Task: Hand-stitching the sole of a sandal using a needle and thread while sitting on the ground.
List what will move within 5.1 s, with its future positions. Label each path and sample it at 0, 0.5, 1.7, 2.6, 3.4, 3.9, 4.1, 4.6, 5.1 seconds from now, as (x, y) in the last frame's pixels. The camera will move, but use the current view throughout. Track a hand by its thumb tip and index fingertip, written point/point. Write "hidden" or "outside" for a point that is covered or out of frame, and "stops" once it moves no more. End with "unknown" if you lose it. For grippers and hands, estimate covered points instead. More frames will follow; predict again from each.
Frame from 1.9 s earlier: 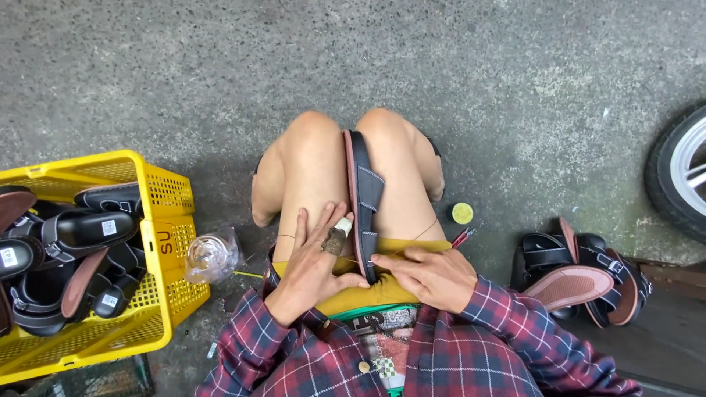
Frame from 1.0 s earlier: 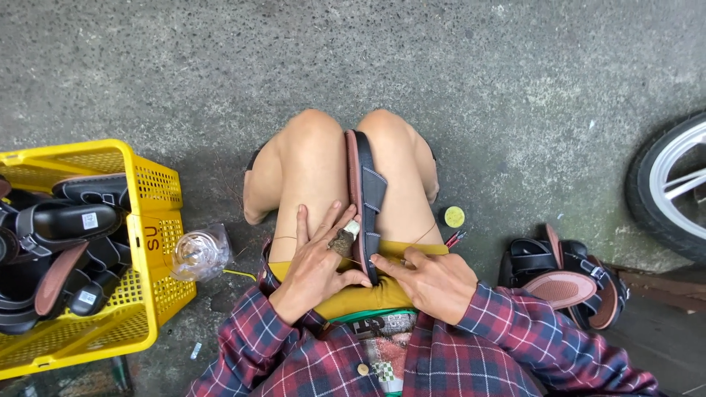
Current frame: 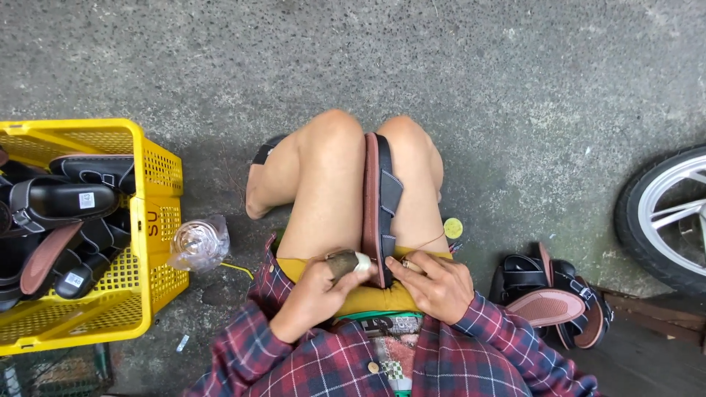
wooden-handled stitching awl: (406, 264) (420, 270) (409, 278) (468, 247) (403, 273) (418, 270) (419, 268) (418, 269) (409, 266)
brown stitching thread: (425, 244) (416, 259) (415, 256) (416, 280) (375, 217) (395, 214) (403, 206) (403, 206) (397, 210)
left hand: (360, 278)/(371, 269) (362, 276)/(359, 266) (375, 296)/(347, 296) (354, 294)/(361, 284) (348, 135)/(349, 157) (339, 223)/(340, 199) (377, 293)/(373, 222) (389, 290)/(368, 253) (356, 289)/(355, 287)
right hand: (404, 273)/(391, 260) (435, 281)/(409, 264) (418, 287)/(409, 275) (476, 262)/(463, 224) (393, 298)/(391, 291) (419, 283)/(394, 264) (419, 280)/(393, 263) (415, 283)/(392, 262) (404, 278)/(393, 264)

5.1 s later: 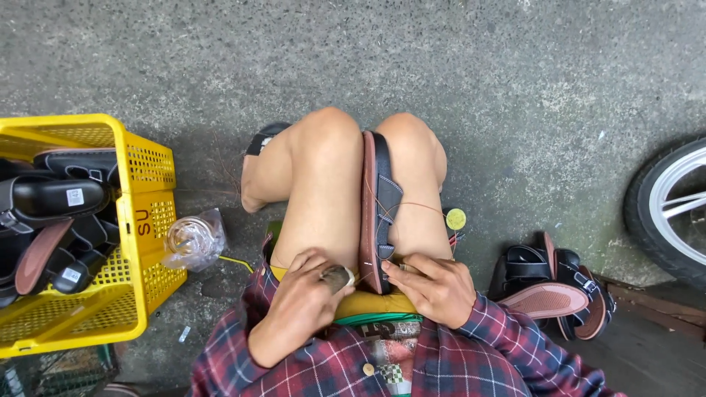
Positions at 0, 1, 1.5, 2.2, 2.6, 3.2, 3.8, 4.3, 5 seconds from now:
wooden-handled stitching awl: (404, 267) (434, 279) (424, 265) (471, 273) (469, 239) (404, 270) (417, 264) (417, 265) (401, 257)
brown stitching thread: (392, 207) (393, 261) (385, 237) (413, 271) (413, 257) (388, 237) (394, 226) stops
left hand: (348, 292)/(347, 289) (327, 259)/(327, 261) (374, 275)/(372, 267) (342, 276)/(343, 263) (340, 262)/(353, 258) (340, 123)/(344, 153) (367, 279)/(359, 236) (381, 294)/(367, 234) (355, 278)/(354, 246)
right hand: (399, 278)/(387, 264) (432, 294)/(414, 281) (422, 275)/(417, 262) (487, 284)/(468, 269) (495, 237)/(467, 214) (392, 296)/(393, 293) (417, 279)/(389, 258) (417, 279)/(388, 257) (395, 277)/(389, 257)

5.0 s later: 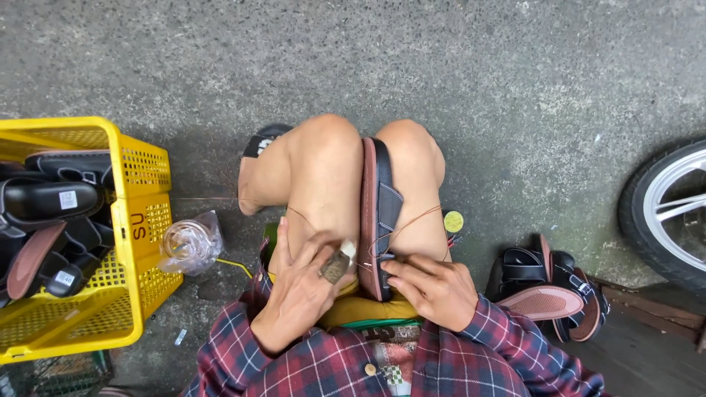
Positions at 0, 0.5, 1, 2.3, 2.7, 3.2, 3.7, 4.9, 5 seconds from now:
wooden-handled stitching awl: (399, 261) (403, 268) (433, 274) (407, 283) (456, 286) (434, 267) (416, 268) (412, 262) (411, 262)
brown stitching thread: (390, 234) (391, 234) (390, 244) (387, 236) (394, 249) (398, 248) (396, 246) (408, 218) (408, 218)
left hand: (353, 283)/(352, 250) (354, 289)/(366, 280) (358, 278)/(356, 270) (360, 290)/(354, 289) (347, 274)/(344, 243) (352, 284)/(346, 282) (347, 189)/(346, 211) (379, 297)/(362, 239) (379, 297)/(371, 214)
right hand: (394, 281)/(387, 261) (401, 277)/(388, 265) (442, 289)/(409, 269) (409, 289)/(406, 280) (466, 295)/(448, 281) (420, 277)/(420, 249) (402, 300)/(398, 294) (417, 277)/(389, 258) (417, 277)/(389, 258)

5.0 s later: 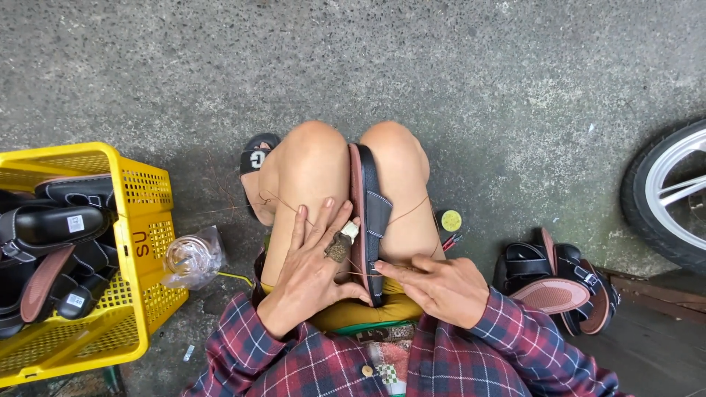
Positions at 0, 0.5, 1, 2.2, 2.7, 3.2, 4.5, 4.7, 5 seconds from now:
wooden-handled stitching awl: (404, 266) (405, 273) (396, 276) (407, 273) (443, 280) (393, 276) (405, 269) stops
brown stitching thread: (392, 223) (392, 223) (356, 281) (363, 276) (395, 271) (375, 238) (366, 225) (348, 219) (353, 261)
left hand: (372, 302)/(360, 220) (384, 304)/(369, 227) (319, 301)/(316, 302) (352, 284)/(350, 265) (348, 265)/(343, 248) (349, 304)/(338, 306) (376, 117)/(377, 142) (341, 137)/(332, 151) (338, 243)/(334, 180)
right hand: (411, 280)/(381, 263) (403, 285)/(383, 271) (395, 288)/(380, 272) (424, 278)/(395, 261) (435, 294)/(427, 280) (404, 284)/(402, 274) (390, 289)/(391, 285) (399, 285)/(393, 257) (409, 282)/(382, 260)

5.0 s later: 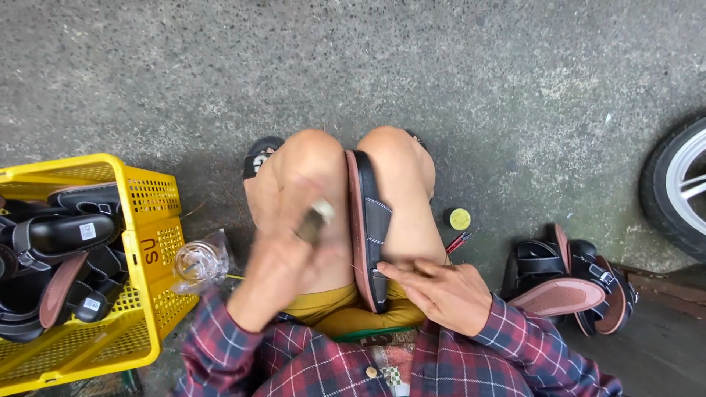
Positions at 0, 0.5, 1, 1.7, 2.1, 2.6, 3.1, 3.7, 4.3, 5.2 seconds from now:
wooden-handled stitching awl: (406, 268) (404, 266) (395, 267) (395, 268) (436, 279) (428, 257) (399, 270) (420, 263) (404, 267) (390, 276)
brown stitching thread: (353, 265) (296, 205) (296, 205) (355, 272) (396, 283) (385, 257) (360, 258) (375, 267) (263, 175) (269, 165)
left hand: (336, 248)/(328, 185) (375, 301)/(351, 257) (373, 296)/(357, 238) (349, 283)/(351, 260) (334, 272)/(341, 259) (375, 271)/(374, 265) (358, 291)/(346, 289) (338, 282)/(347, 268) (345, 95)/(348, 121) (373, 139)/(380, 148)
right hand: (411, 285)/(383, 263) (409, 284)/(378, 262) (392, 282)/(377, 266) (395, 279)/(374, 265) (437, 296)/(411, 276) (427, 266)/(422, 254) (406, 277)/(401, 267) (410, 277)/(404, 243) (386, 290)/(386, 287) (381, 290)/(380, 288)

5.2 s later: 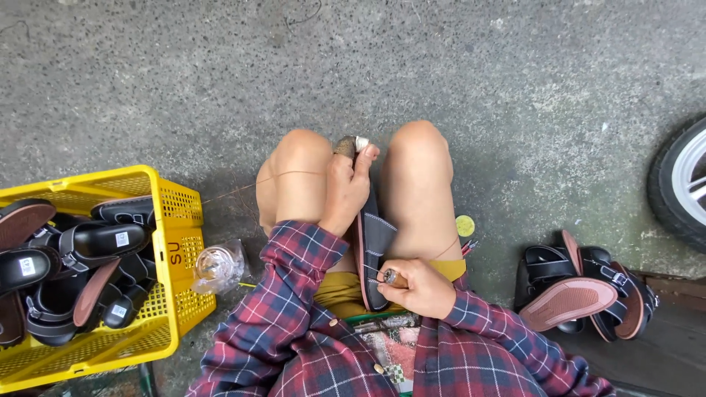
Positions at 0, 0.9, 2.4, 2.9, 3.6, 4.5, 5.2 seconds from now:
wooden-handled stitching awl: (394, 278) (397, 258) (395, 264) (409, 293) (399, 274) (577, 198) (411, 276)
brown stitching thread: (281, 174) (279, 181) (360, 272) (378, 271) (380, 265) (470, 218) (402, 239)
left hand: (372, 147)/(380, 156) (328, 233)/(316, 186) (355, 283)/(352, 262) (329, 250)/(333, 243) (367, 291)/(362, 290) (345, 287)/(339, 269) (339, 148)/(341, 156)
right hand: (385, 292)/(385, 289) (400, 268)/(372, 258) (396, 276)/(376, 262) (417, 296)/(408, 288) (411, 282)/(405, 272) (592, 177)/(575, 169) (397, 293)/(396, 288)

